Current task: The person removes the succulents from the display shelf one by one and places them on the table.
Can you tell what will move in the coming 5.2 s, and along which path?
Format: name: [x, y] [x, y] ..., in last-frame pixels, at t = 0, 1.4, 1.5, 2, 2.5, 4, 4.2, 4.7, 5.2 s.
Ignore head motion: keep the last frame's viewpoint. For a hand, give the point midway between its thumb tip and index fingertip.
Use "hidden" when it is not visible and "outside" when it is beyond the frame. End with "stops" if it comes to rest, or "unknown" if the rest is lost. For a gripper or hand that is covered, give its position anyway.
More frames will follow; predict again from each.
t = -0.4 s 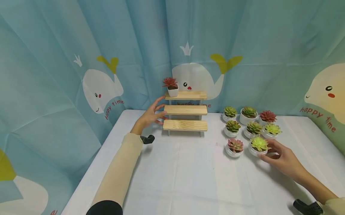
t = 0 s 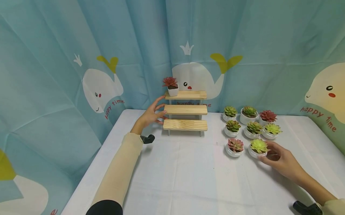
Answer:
right hand: [261, 151] [261, 152] [261, 152] [261, 153] [263, 150] [268, 111] [264, 107] [243, 98] [224, 91]

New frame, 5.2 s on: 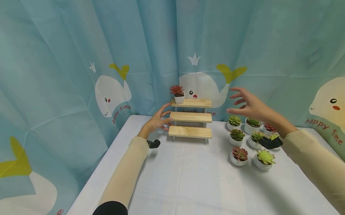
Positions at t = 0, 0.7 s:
right hand: [228, 99] [208, 94]

